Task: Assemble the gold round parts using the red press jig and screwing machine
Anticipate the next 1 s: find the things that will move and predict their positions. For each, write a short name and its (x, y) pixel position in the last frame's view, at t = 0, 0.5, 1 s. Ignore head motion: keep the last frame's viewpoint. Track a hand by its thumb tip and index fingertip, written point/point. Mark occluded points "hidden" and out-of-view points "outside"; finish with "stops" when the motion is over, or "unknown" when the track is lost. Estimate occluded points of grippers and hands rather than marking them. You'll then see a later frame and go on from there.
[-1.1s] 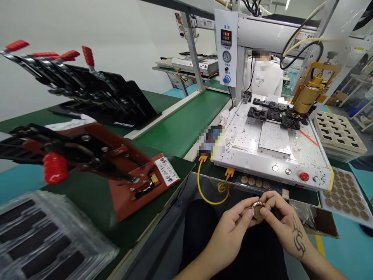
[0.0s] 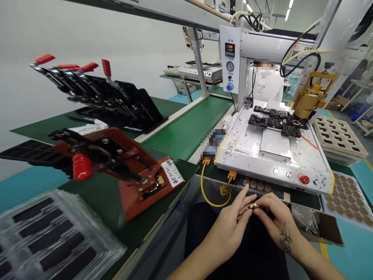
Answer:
gold round case: (253, 206) (243, 207) (229, 212)
brown round disc: (253, 207) (243, 207) (229, 212)
left hand: (253, 211)/(251, 186) (246, 210)/(244, 208) (230, 215)/(232, 213)
right hand: (257, 210)/(253, 210) (244, 207)/(245, 209) (235, 220)/(221, 208)

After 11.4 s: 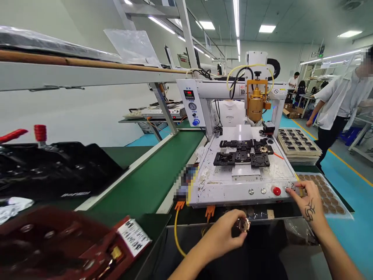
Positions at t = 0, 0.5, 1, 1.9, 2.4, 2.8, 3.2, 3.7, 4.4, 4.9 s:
gold round case: (244, 225) (244, 236) (242, 235) (244, 217) (234, 229) (223, 238) (219, 241) (220, 245) (224, 245) (215, 242)
brown round disc: hidden hidden hidden hidden (252, 219) (245, 228) (236, 240) (222, 246) (224, 246) (214, 243)
left hand: (241, 235)/(246, 223) (245, 249)/(251, 237) (244, 248)/(250, 235) (246, 225)/(249, 220) (244, 237)/(238, 223) (225, 235)/(233, 227) (223, 242)/(232, 228) (224, 246)/(232, 229) (231, 249)/(235, 231) (221, 247)/(214, 222)
right hand: (290, 190)/(297, 189) (254, 220)/(250, 217) (253, 223)/(247, 217) (270, 230)/(267, 230) (257, 218)/(254, 216) (251, 223)/(254, 229) (244, 232)/(251, 243) (234, 238)/(239, 247) (236, 240)/(241, 248) (226, 243)/(227, 247)

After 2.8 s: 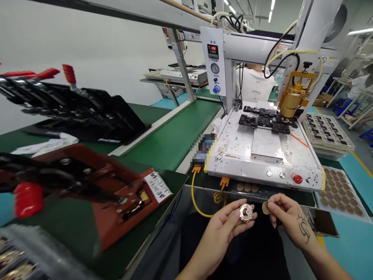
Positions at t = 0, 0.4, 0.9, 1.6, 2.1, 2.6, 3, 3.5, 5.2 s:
gold round case: hidden (133, 208) (133, 208) (133, 208) (133, 208) (133, 208) (133, 208) (133, 208) outside
gold round case: (246, 213) (242, 215) (242, 219) (245, 218) (239, 216) (212, 236) (178, 271) (120, 257) outside
brown round disc: (266, 208) (256, 217) (244, 219) (246, 220) (239, 217) (212, 236) (177, 272) (119, 258) outside
red-handled press jig lever: (28, 199) (28, 199) (28, 199) (28, 199) (28, 199) (28, 199) (28, 199) outside outside
left hand: (243, 208)/(248, 201) (241, 214)/(247, 202) (243, 218)/(249, 203) (250, 222)/(251, 206) (239, 217)/(231, 193) (225, 224)/(222, 226) (197, 235)/(199, 225) outside outside
right hand: (267, 202)/(268, 208) (261, 209)/(265, 220) (251, 212)/(255, 221) (251, 214)/(256, 222) (243, 215)/(243, 218) (225, 224)/(227, 216) (220, 230)/(202, 222) (187, 207)/(179, 194) unknown

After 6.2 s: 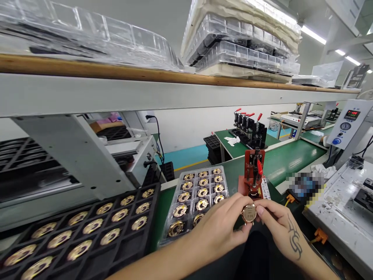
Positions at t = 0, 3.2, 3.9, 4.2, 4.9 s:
gold round case: hidden (262, 222) outside outside outside
left hand: (245, 219)/(255, 210) (255, 216)/(258, 223) outside outside outside
right hand: (257, 206)/(248, 208) (321, 261)/(309, 264) outside outside outside

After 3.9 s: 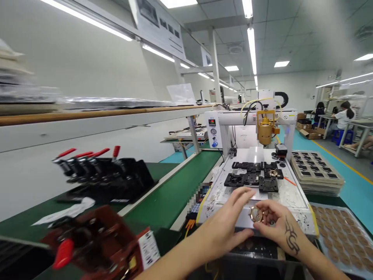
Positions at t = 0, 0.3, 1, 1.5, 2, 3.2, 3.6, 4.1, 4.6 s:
gold round case: (273, 173) (273, 173) (265, 170) (258, 166) (228, 198) (248, 278) (245, 277) (252, 252) (239, 260)
gold round case: (256, 214) (294, 196) (292, 175) (272, 172) (273, 172) (269, 163) stops
left hand: (250, 226)/(254, 195) (273, 172)/(270, 165) (278, 171)/(274, 168) (259, 172)/(260, 168) (226, 204)/(232, 195) outside/(254, 273) outside/(250, 278) (253, 261)/(255, 252) (241, 261)/(243, 250)
right hand: (255, 224)/(254, 210) (293, 203)/(291, 193) (290, 177)/(291, 176) (271, 174)/(272, 172) (271, 171)/(272, 175) (255, 258)/(250, 252) (257, 279)/(248, 278) (277, 257)/(274, 256) (258, 253)/(263, 260)

